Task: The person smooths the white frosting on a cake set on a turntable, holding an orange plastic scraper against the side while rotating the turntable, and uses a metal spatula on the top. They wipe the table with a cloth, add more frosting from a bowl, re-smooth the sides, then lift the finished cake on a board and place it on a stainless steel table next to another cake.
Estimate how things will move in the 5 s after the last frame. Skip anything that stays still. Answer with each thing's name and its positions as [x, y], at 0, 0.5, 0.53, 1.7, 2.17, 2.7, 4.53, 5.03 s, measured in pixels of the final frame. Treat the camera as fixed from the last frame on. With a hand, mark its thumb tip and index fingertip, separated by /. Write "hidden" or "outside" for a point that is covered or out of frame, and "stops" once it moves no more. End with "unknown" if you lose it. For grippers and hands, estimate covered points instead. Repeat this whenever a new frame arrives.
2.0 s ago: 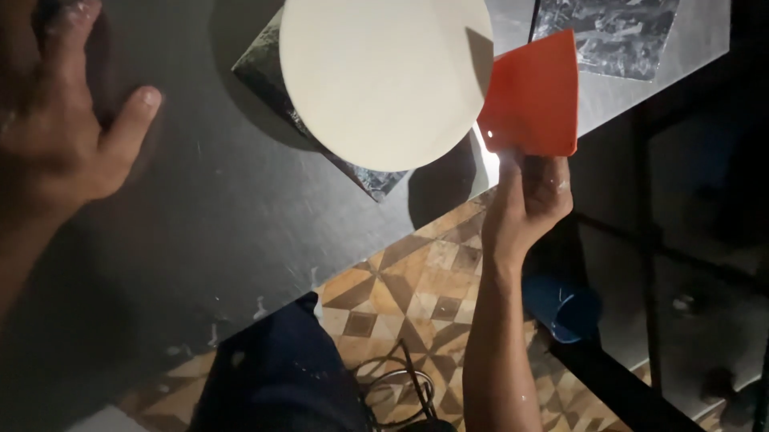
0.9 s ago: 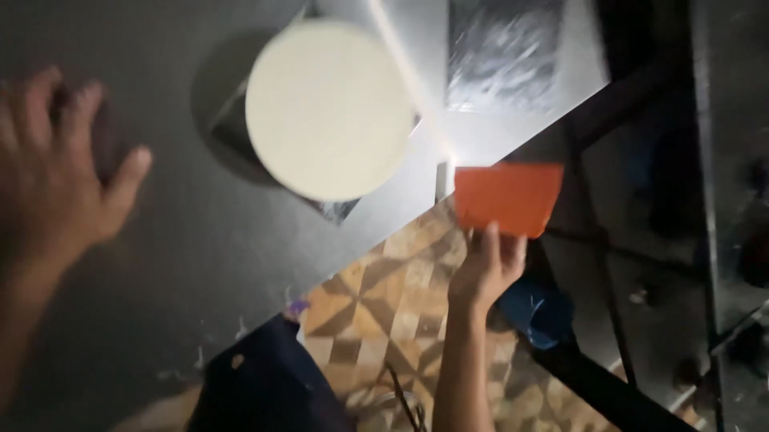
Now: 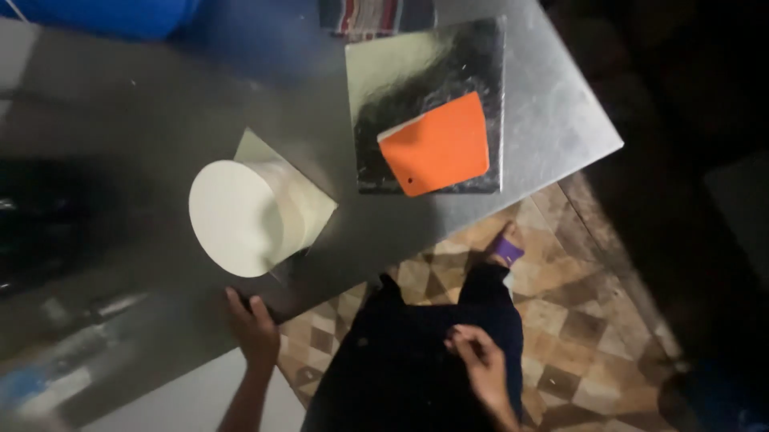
dark crumpled cloth: hidden hidden hidden outside outside outside [762, 268] [762, 268]
left hand: [256, 296]/[232, 286] [282, 309]/[254, 297] [286, 310]/[258, 298] outside outside outside outside [671, 206]/[689, 135]
right hand: [461, 332]/[458, 329] [556, 358]/[550, 351] [553, 362]/[547, 354] outside outside outside unknown

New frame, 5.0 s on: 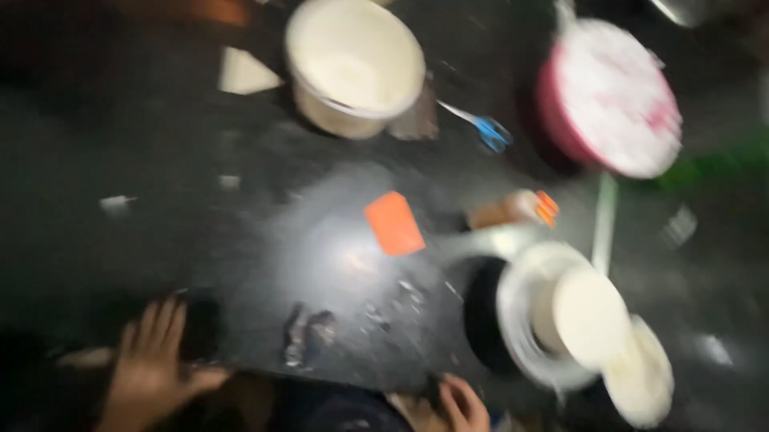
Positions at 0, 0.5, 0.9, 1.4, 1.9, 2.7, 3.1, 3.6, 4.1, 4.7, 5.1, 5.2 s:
small clear plastic smoother: hidden hidden outside outside outside [634, 392] [644, 383] [647, 381] [648, 382] [656, 385] stops
left hand: [212, 364]/[174, 304] [288, 366]/[293, 346] outside/[531, 427] outside [516, 401]/[510, 410] outside/[516, 430] outside/[506, 419] [519, 429]/[507, 414] [516, 427]/[504, 413] [513, 426]/[499, 411] stops
right hand: [442, 385]/[442, 375] [447, 390]/[446, 375] outside outside outside [636, 404]/[640, 401] [641, 393]/[651, 391] [640, 389]/[657, 383] [639, 390]/[659, 383] [645, 392]/[669, 386] stops

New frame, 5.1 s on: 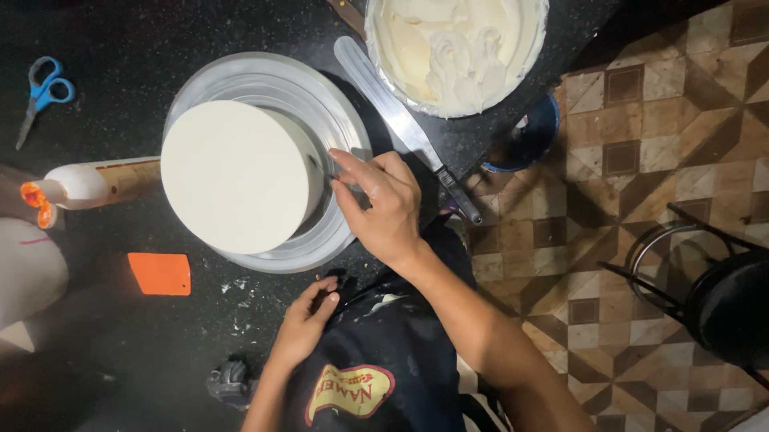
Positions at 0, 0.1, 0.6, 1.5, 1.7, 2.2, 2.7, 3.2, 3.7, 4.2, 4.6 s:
silver cake turntable: [268, 162] [268, 162] [268, 162] [268, 162] [268, 162] [268, 162] [264, 161] [269, 159] [279, 155] stops
white frosted round cake: [238, 176] [238, 176] [238, 176] [238, 176] [238, 176] [238, 176] [235, 175] [239, 172] [247, 169] stops
left hand: [334, 295]/[334, 281] [335, 295]/[334, 281] [310, 300]/[307, 282] [301, 304]/[298, 287] [303, 306]/[300, 288] [306, 307]/[302, 288] [250, 299]/[249, 268] [291, 291]/[288, 270] [326, 313]/[337, 308] [308, 294]/[319, 288] [305, 296]/[306, 281]

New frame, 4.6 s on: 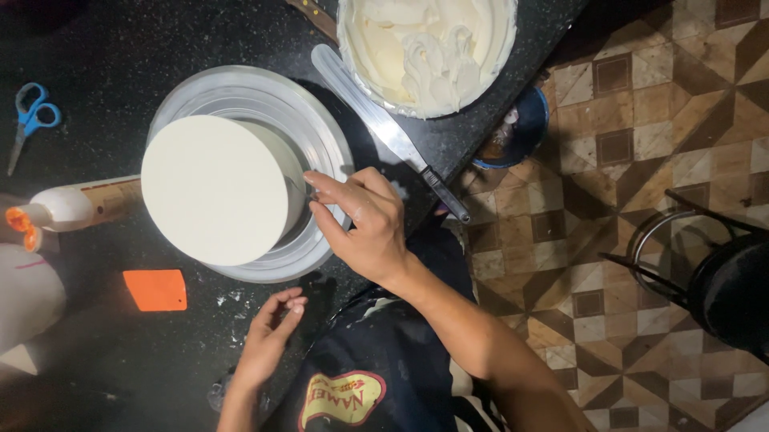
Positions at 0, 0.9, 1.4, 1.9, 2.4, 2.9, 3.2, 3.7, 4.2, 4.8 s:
left hand: [299, 309]/[300, 293] [308, 313]/[307, 297] [311, 314]/[308, 298] [312, 313]/[310, 297] [313, 312]/[310, 297] [316, 312]/[313, 298] stops

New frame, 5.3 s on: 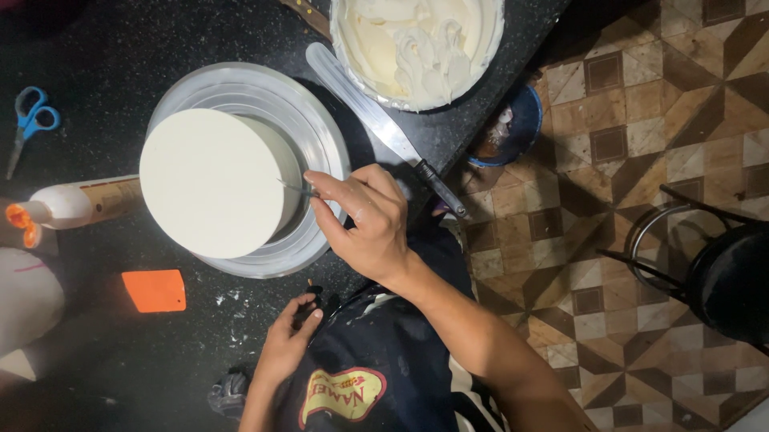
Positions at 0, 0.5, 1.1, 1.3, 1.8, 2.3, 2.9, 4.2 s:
dark crumpled cloth: [227, 394] [227, 394] [227, 394] [175, 360] [164, 357] [204, 343] [170, 293] [170, 293]
small clear plastic smoother: [299, 188] [337, 215] [308, 228] hidden hidden hidden hidden hidden
silver cake turntable: [248, 170] [248, 170] [248, 170] [248, 170] [248, 170] [248, 170] [248, 170] [241, 124]
black-handled metal spatula: [386, 128] [386, 128] [386, 128] [386, 140] [433, 195] [199, 335] [362, 383] [465, 186]
left hand: [318, 313]/[313, 299] [290, 296]/[287, 277] [207, 306]/[198, 284] [192, 358]/[165, 348] [152, 367]/[159, 352] [197, 366]/[193, 344] [211, 329]/[195, 322] [252, 239]/[266, 230]
right hand: [318, 198]/[310, 172] [355, 225]/[354, 203] [322, 231]/[327, 226] [376, 176]/[380, 154] [453, 252]/[449, 238] [248, 358]/[257, 341] [417, 387]/[425, 381] [498, 244]/[498, 197]

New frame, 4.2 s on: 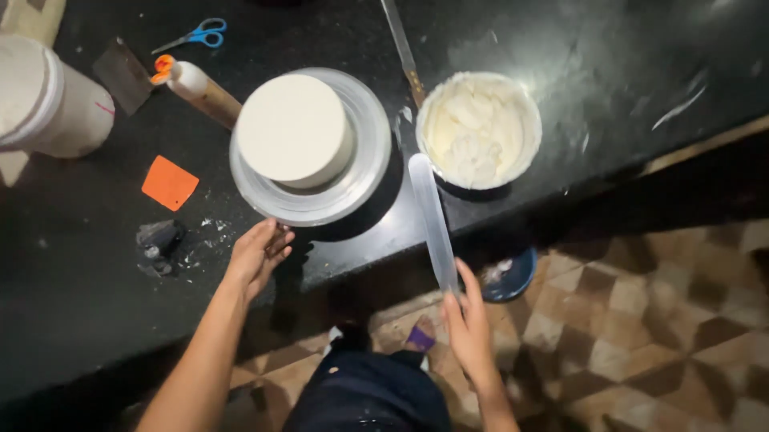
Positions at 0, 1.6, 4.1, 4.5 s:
black-handled metal spatula: [437, 240] hidden [367, 169] [338, 191]
square shiny cake board: hidden outside hidden [221, 279]

